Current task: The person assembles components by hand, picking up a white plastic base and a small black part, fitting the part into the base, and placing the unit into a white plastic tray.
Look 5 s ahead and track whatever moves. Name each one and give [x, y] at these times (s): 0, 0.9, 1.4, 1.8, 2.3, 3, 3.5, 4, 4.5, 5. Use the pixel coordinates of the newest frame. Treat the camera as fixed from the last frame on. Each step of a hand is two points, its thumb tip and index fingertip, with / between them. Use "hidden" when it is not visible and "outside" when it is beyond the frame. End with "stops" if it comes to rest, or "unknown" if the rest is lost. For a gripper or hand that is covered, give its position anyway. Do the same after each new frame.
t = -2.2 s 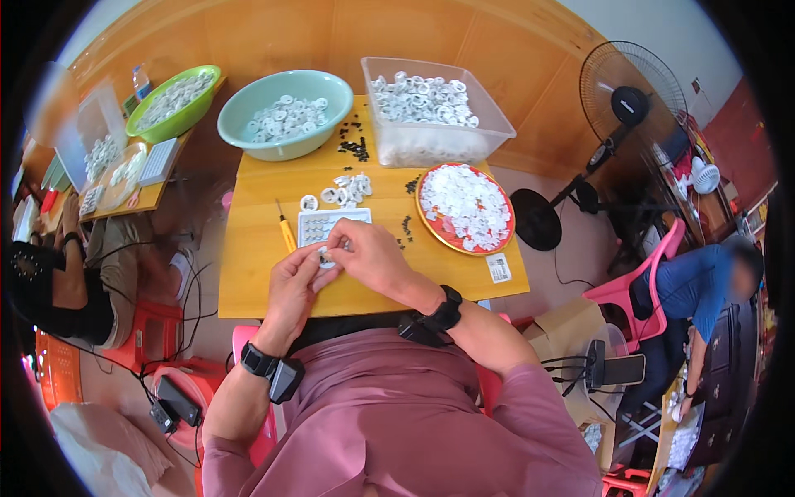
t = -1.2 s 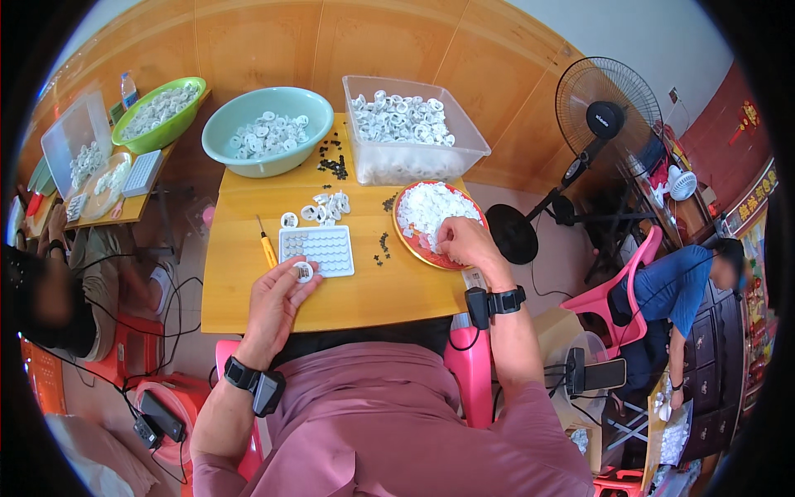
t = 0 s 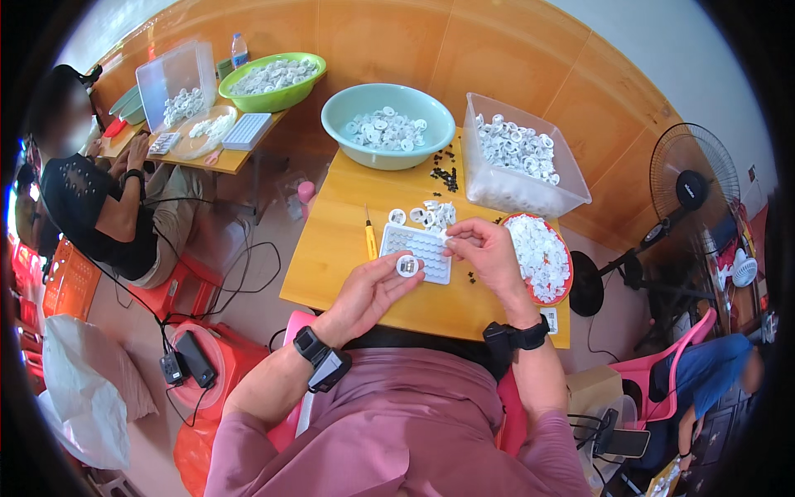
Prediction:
small white plastic cover: [445, 236] [428, 254] [413, 264] [409, 267] [409, 274] [412, 273] [414, 270] [415, 275] stops
left hand: [393, 260]/[410, 256] [395, 261]/[412, 256] [397, 263]/[416, 257] [405, 271]/[414, 259] [406, 274]/[406, 267] [405, 270]/[408, 265] [399, 264]/[408, 260] [404, 269]/[413, 264] [402, 267]/[410, 259] [401, 263]/[404, 250]
right hand: [452, 242]/[449, 235] [434, 257]/[433, 249] [419, 267]/[419, 262] [422, 270]/[421, 263] [418, 275]/[418, 269] [420, 272]/[419, 267] [422, 274]/[423, 260] [421, 281]/[419, 267] [418, 279]/[413, 262] [415, 277]/[419, 264]

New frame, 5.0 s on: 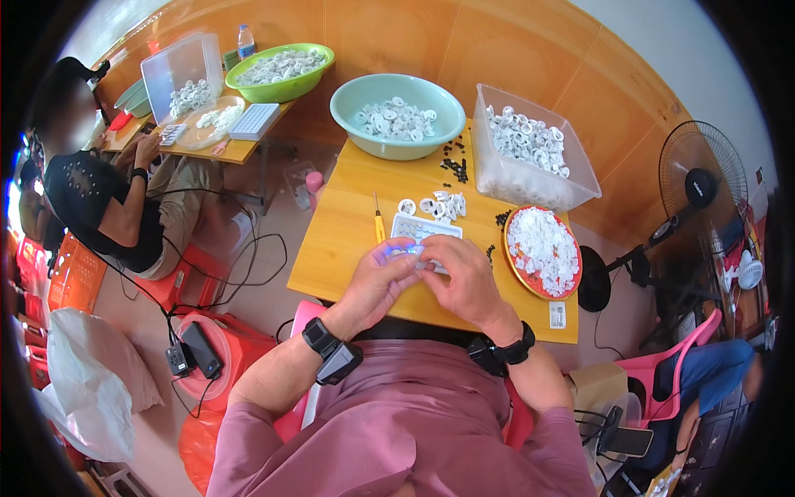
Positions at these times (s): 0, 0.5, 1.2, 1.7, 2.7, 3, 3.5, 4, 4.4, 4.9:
white round plastic base: [417, 253] [427, 269] hidden hidden hidden hidden hidden hidden hidden hidden
white round plastic base: [407, 206] [407, 206] [409, 207] [427, 255] [398, 238] [406, 244] [414, 251] [417, 254] [405, 244] [410, 248]
left hand: [410, 255]/[413, 241] [415, 260]/[423, 251] [420, 264]/[429, 268] [405, 249]/[420, 248] [381, 237]/[392, 231] [389, 242]/[403, 234] [400, 248]/[415, 243] [402, 250]/[416, 244] [394, 244]/[406, 237] [395, 245]/[408, 239]
right hand: [424, 269]/[429, 256] [433, 266]/[433, 257] [414, 200]/[412, 199] [429, 245]/[426, 242] [448, 252]/[437, 243] [447, 244]/[445, 243] [431, 250]/[430, 247] [426, 255]/[427, 253] [443, 239]/[442, 236] [438, 247]/[437, 245]

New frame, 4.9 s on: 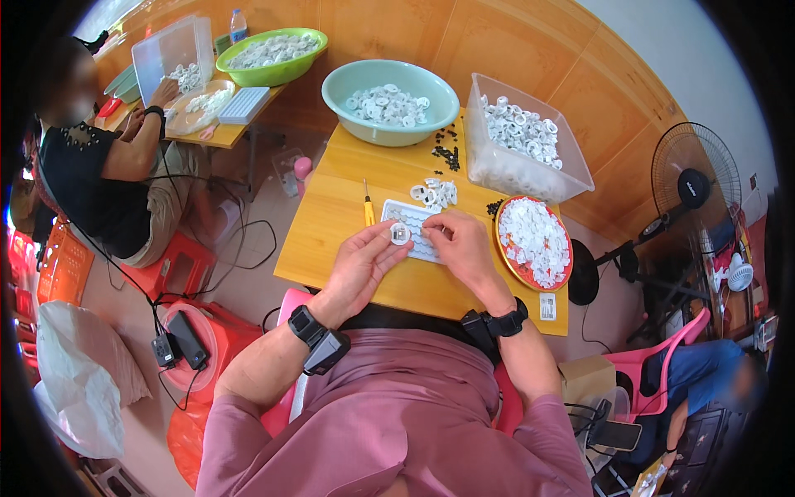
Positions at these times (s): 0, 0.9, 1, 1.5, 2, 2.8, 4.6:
white round plastic base: [400, 234] [407, 241] [407, 242] [400, 244] [400, 243] [401, 243] [408, 248]
left hand: [385, 230]/[398, 224] [394, 237]/[405, 232] [395, 238]/[405, 233] [389, 241]/[399, 233] [389, 240]/[398, 232] [390, 236]/[400, 234] [404, 248]/[408, 235]
right hand: [429, 233]/[427, 231] [417, 245]/[417, 242] [417, 244]/[417, 242] [413, 242]/[413, 241] [409, 238]/[411, 238] [513, 254]/[513, 252] [419, 245]/[418, 239]

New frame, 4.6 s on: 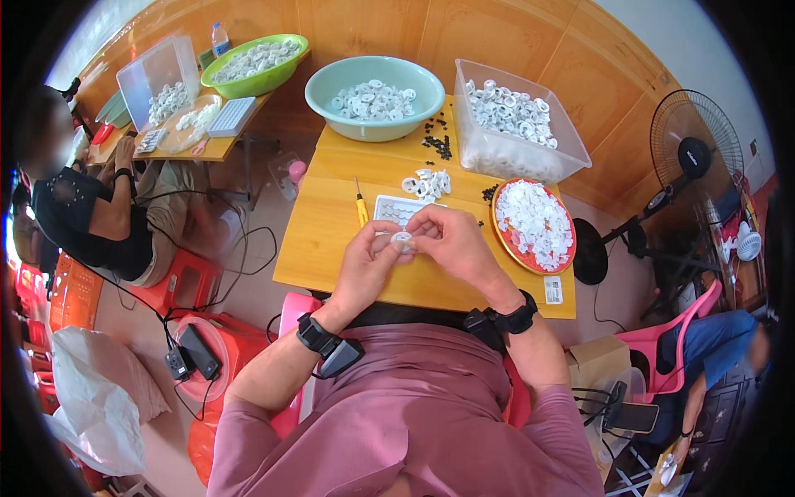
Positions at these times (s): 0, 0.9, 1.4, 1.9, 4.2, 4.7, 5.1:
white round plastic base: [409, 184] [409, 184] [409, 184] [409, 184] [409, 184] [412, 186] [400, 219]
left hand: [399, 242]/[403, 229] [397, 240]/[396, 235] [394, 241]/[393, 237] [388, 231]/[400, 228] [399, 236]/[409, 240] [395, 234]/[404, 236] [388, 228]/[392, 218]
right hand: [413, 238]/[412, 232] [411, 239]/[407, 234] [404, 242]/[402, 237] [415, 239]/[413, 227] [432, 137]/[427, 132] [420, 180]/[419, 178] [410, 214]/[409, 214]

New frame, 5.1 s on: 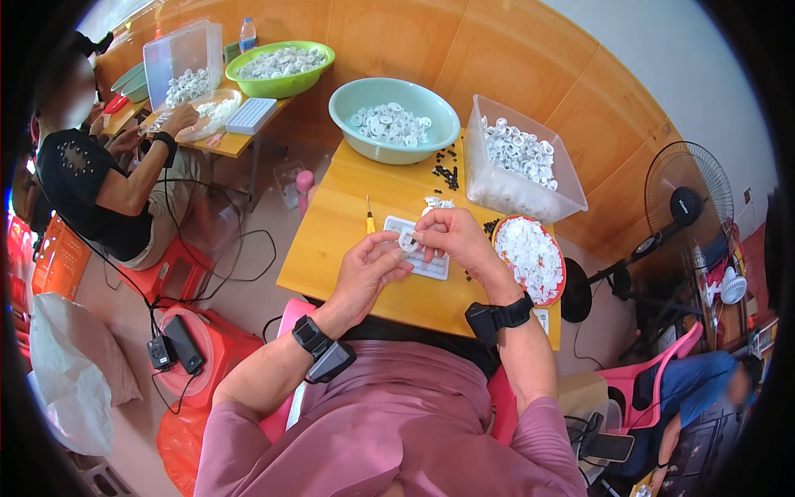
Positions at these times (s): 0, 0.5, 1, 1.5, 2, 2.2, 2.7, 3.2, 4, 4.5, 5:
white round plastic base: [409, 241] [403, 240] [375, 225] [372, 225] [385, 235] [395, 241] [404, 251] [405, 253] [385, 235] [395, 243] [401, 249]
left hand: [395, 248]/[399, 239] [397, 250]/[401, 229] [366, 227]/[377, 216] [360, 225]/[371, 217] [368, 230]/[382, 223] [378, 237]/[393, 230] [389, 245]/[406, 239] [392, 248]/[408, 242] [370, 232]/[382, 224] [380, 239]/[394, 233] [388, 244]/[402, 238]
right hand: [418, 237]/[416, 238] [416, 238]/[408, 245] [437, 227]/[436, 225] [426, 258]/[410, 242] [427, 248]/[423, 246] [429, 249]/[426, 253] [416, 252]/[416, 249] [417, 256]/[418, 254] [411, 253]/[409, 251] [423, 246]/[421, 241] [413, 249]/[413, 248]

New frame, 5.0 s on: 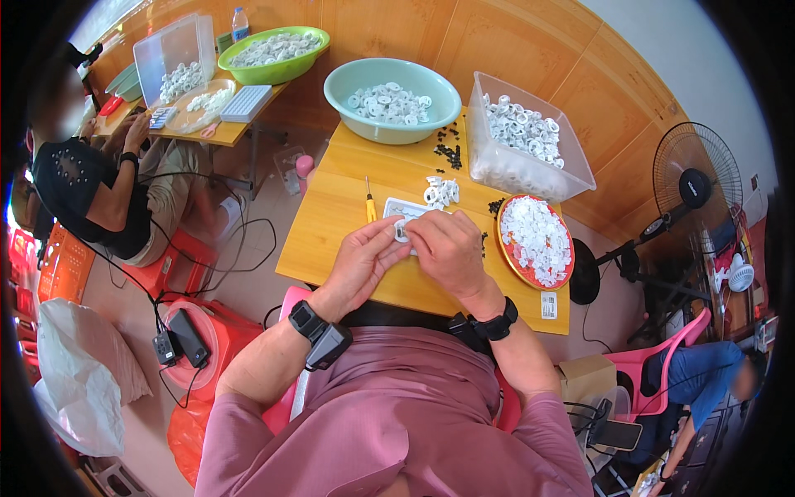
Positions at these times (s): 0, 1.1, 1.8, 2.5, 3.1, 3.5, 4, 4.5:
left hand: [389, 226]/[405, 220] [385, 232]/[397, 225] [389, 231]/[402, 226] [402, 236]/[409, 229] [402, 240]/[408, 237] [386, 231]/[400, 226] [390, 231]/[405, 225] [391, 232]/[408, 226]
right hand: [415, 232]/[415, 230] [410, 235]/[411, 236] [412, 239]/[412, 233] [418, 230]/[419, 229] [515, 218]/[512, 218] [511, 238]/[509, 237] [512, 239]/[511, 241] [500, 213]/[500, 215]

